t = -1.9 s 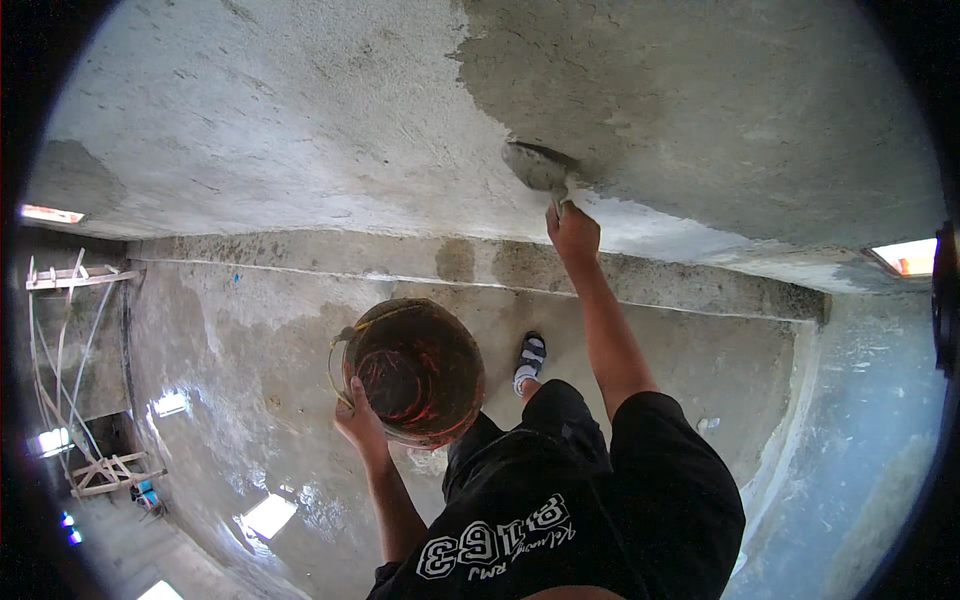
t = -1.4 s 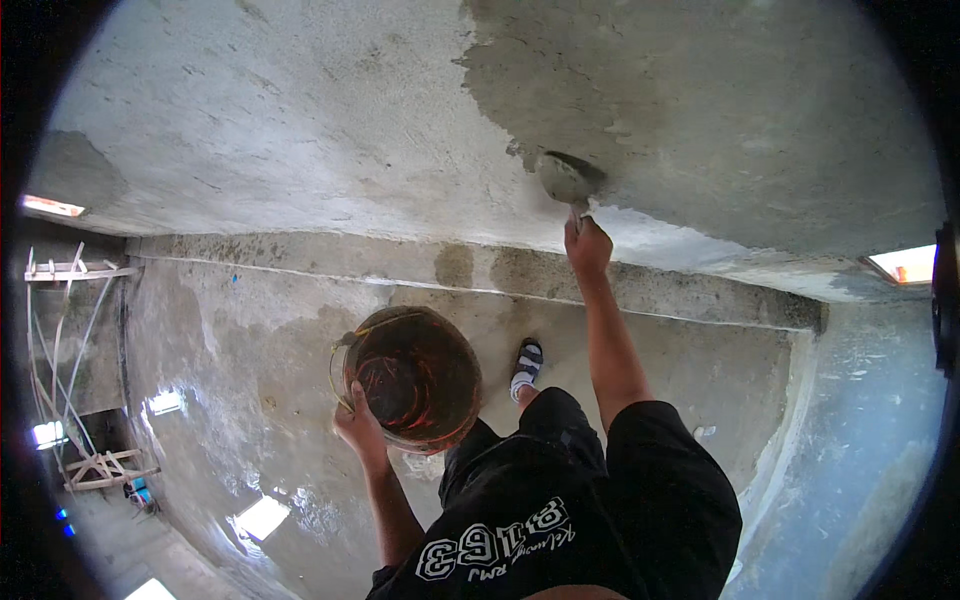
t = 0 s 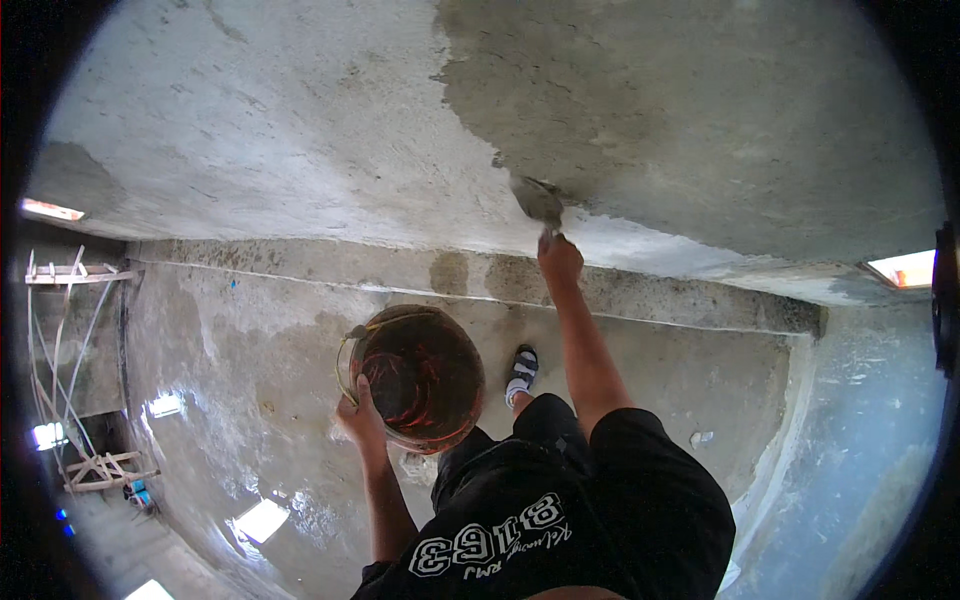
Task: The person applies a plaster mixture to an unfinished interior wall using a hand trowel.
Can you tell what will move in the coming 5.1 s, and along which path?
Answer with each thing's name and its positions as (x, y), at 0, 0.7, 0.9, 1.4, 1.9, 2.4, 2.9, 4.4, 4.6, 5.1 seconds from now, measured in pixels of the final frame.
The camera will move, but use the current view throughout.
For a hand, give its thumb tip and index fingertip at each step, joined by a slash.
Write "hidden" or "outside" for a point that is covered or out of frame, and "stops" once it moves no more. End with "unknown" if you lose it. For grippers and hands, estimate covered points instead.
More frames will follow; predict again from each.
orange plaster bucket: (415, 378) (405, 391) (405, 393) (398, 383) (383, 355) (337, 390) (347, 420) (316, 410) (279, 376) (334, 362)
hand trowel: (542, 206) (536, 241) (536, 195) (609, 411) (596, 437) (518, 455) (376, 390) (372, 360) (339, 370) (439, 350)
left hand: (362, 379)/(363, 380) (352, 394)/(358, 397) (355, 398)/(358, 399) (354, 402)/(347, 391) (329, 365)/(328, 354) (275, 390)/(270, 388) (273, 410)/(265, 393) (306, 395)/(292, 411) (246, 356)/(246, 366) (292, 334)/(291, 340)
right hand: (540, 234)/(552, 246) (534, 262)/(546, 272) (541, 231)/(554, 238) (595, 410)/(597, 400) (596, 456)/(604, 455) (585, 516)/(601, 497) (426, 431)/(401, 400) (369, 395)/(384, 382) (387, 426)/(393, 419) (447, 418)/(449, 416)

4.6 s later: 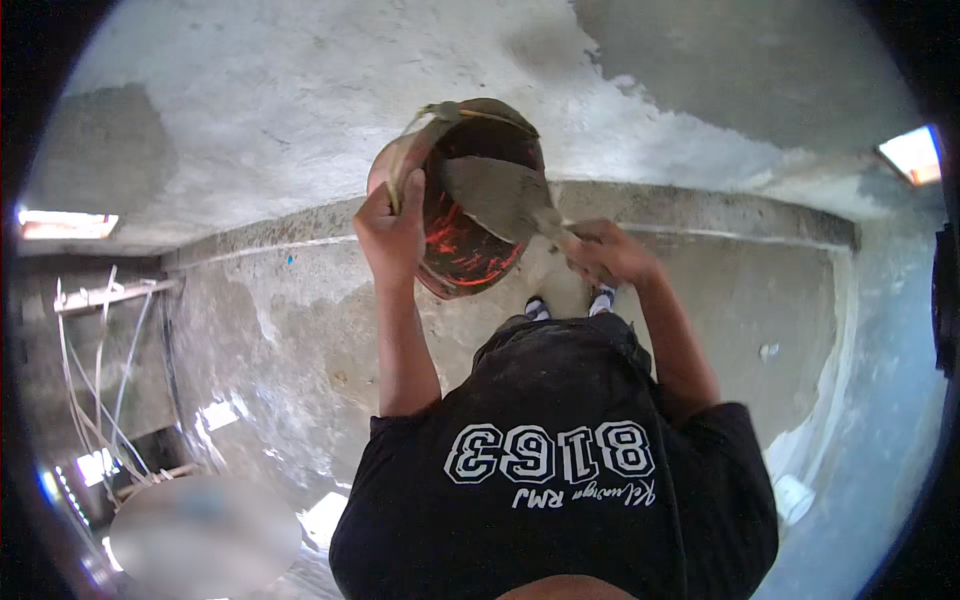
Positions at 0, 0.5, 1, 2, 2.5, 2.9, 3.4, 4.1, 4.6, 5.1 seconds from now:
orange plaster bucket: (458, 198) (494, 207) (510, 198) (526, 188) (529, 184) (526, 184) (522, 187) (515, 188) (513, 191) (505, 198)
hand trowel: (510, 202) (588, 191) (626, 167) (624, 113) (616, 109) (617, 121) (632, 130) (596, 115) (590, 92) (620, 112)
left hand: (421, 178)/(412, 199) (451, 180)/(444, 192) (458, 175)/(449, 186) (479, 170)/(474, 181) (483, 163)/(476, 176) (482, 164)/(473, 178) (474, 169)/(468, 184) (472, 168)/(461, 186) (471, 172)/(460, 186) (459, 182)/(451, 193)
right hand: (570, 244)/(563, 252) (607, 252)/(602, 258) (628, 196)/(635, 200) (629, 136)/(636, 144) (620, 132)/(627, 141) (620, 145)/(628, 156) (633, 149)/(639, 161) (602, 135)/(608, 145) (598, 114)/(604, 125) (614, 133)/(617, 146)

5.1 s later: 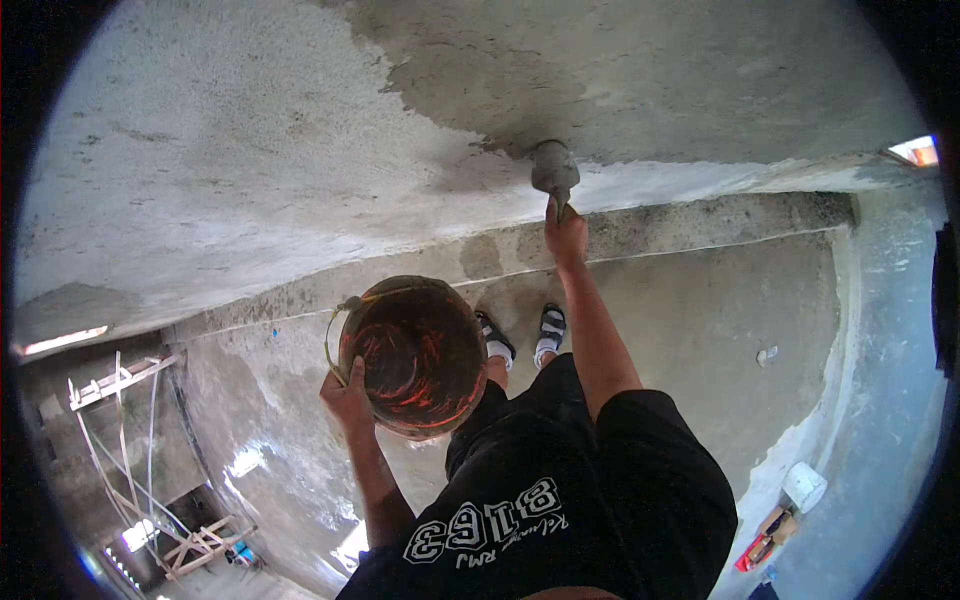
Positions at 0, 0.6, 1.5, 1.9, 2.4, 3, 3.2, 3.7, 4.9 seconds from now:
orange plaster bucket: (413, 357) (421, 361) (456, 327) (485, 334) (483, 364) (483, 383) (482, 385) (487, 384) (504, 377)
hand trowel: (555, 172) (541, 169) (666, 417) (675, 319) (488, 346) (498, 392) (492, 378) (496, 350) (518, 400)
left hand: (360, 358)/(358, 365) (367, 357)/(364, 364) (384, 346)/(380, 342) (386, 349)/(379, 330) (406, 361)/(405, 346) (411, 376)/(407, 360) (414, 379)/(411, 362) (417, 378)/(417, 360) (440, 361)/(436, 349)
right hand: (548, 205)/(557, 216) (553, 198)/(560, 207) (664, 432)/(672, 431) (702, 369)/(712, 357) (524, 347)/(516, 335) (538, 375)/(534, 372) (529, 368)/(528, 363) (536, 339)/(536, 334) (561, 377)/(557, 367)

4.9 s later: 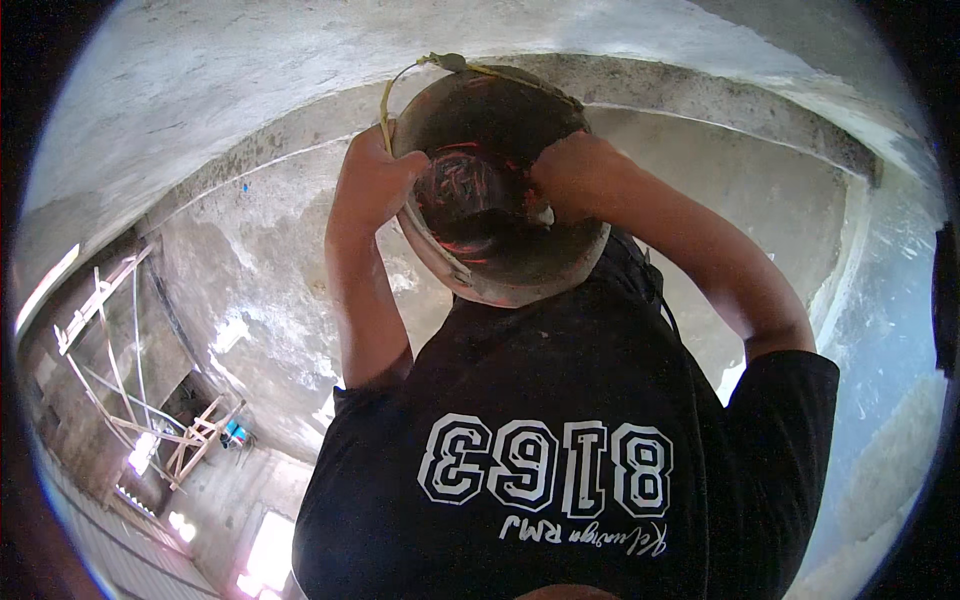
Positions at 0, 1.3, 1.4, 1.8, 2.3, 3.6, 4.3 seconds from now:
orange plaster bucket: (499, 186) (490, 183) (490, 183) (486, 183) (486, 181) (404, 184) (381, 241)
hand trowel: (513, 222) (507, 218) (507, 219) (497, 227) (478, 212) (574, 81) (561, 25)
left hand: (416, 159)/(413, 148) (400, 156)/(400, 140) (400, 157)/(401, 139) (397, 154)/(399, 139) (398, 155)/(398, 141) (320, 196)/(326, 182) (318, 255)/(317, 237)
right hand: (570, 198)/(566, 186) (570, 190)/(560, 181) (569, 189)/(557, 181) (549, 195)/(539, 183) (533, 195)/(543, 184) (574, 124)/(593, 122) (562, 53)/(570, 59)

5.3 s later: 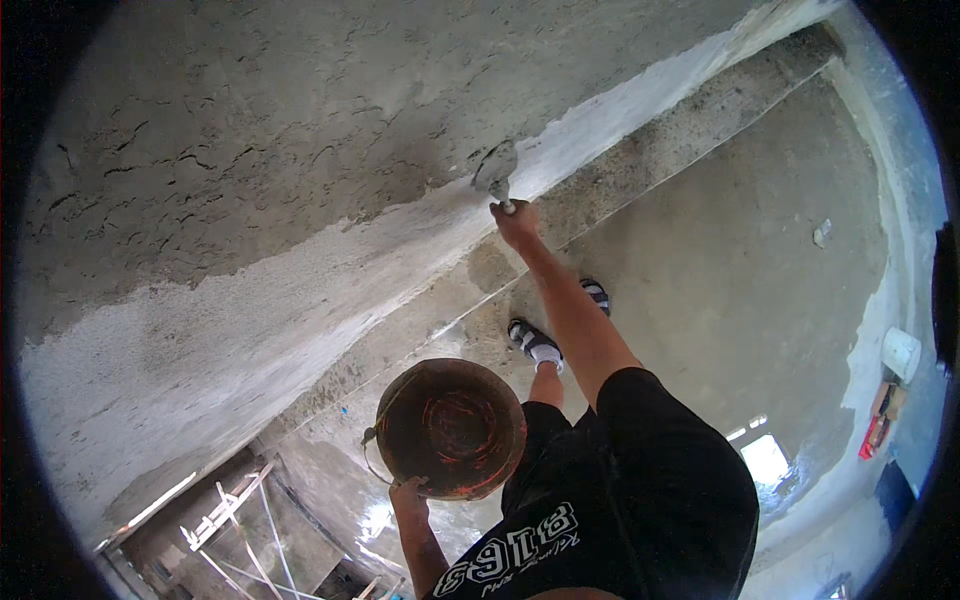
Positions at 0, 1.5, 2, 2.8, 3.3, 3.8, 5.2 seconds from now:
orange plaster bucket: (450, 429) (448, 417) (463, 403) (447, 414) stops
hand trowel: (497, 172) (496, 168) (480, 172) (508, 190) (462, 180) (471, 173) (538, 184)
left hand: (421, 480)/(413, 468) (421, 467)/(412, 454) (438, 455)/(430, 442) (423, 464)/(415, 452) (420, 459)/(412, 445) stops
right hand: (493, 205)/(504, 213) (484, 215)/(492, 222) (493, 209)/(501, 206) (520, 228)/(528, 224) (465, 218)/(470, 219) (482, 214)/(488, 213) (530, 225)/(538, 227)

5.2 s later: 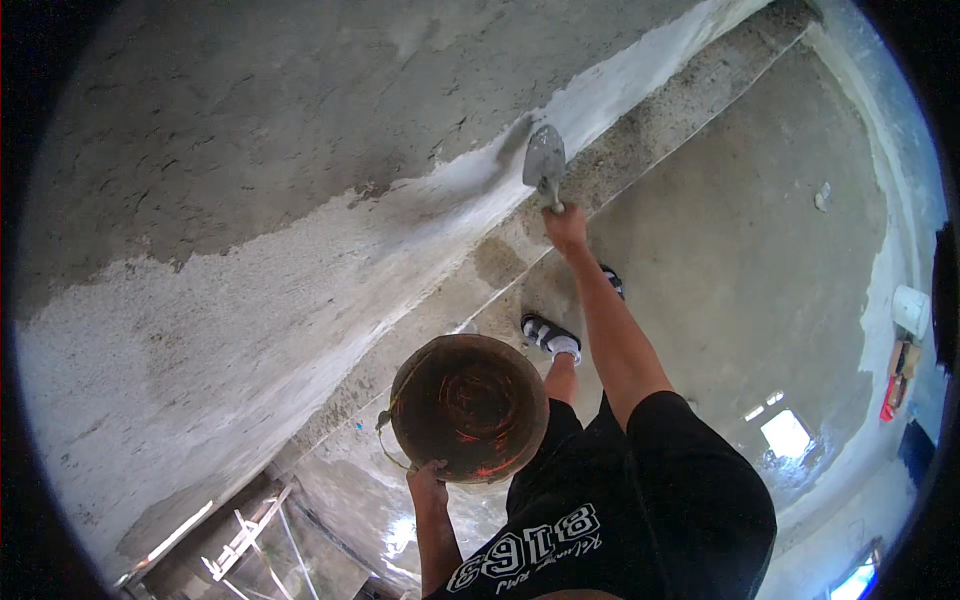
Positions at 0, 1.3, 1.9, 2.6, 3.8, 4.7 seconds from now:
hand trowel: (545, 163) (459, 165) (464, 154) (498, 163) (438, 213) (524, 144)
right hand: (540, 206)/(548, 208) (484, 196)/(492, 191) (468, 202)/(476, 208) (517, 204)/(524, 205) (481, 241)/(483, 231) (521, 192)/(525, 193)

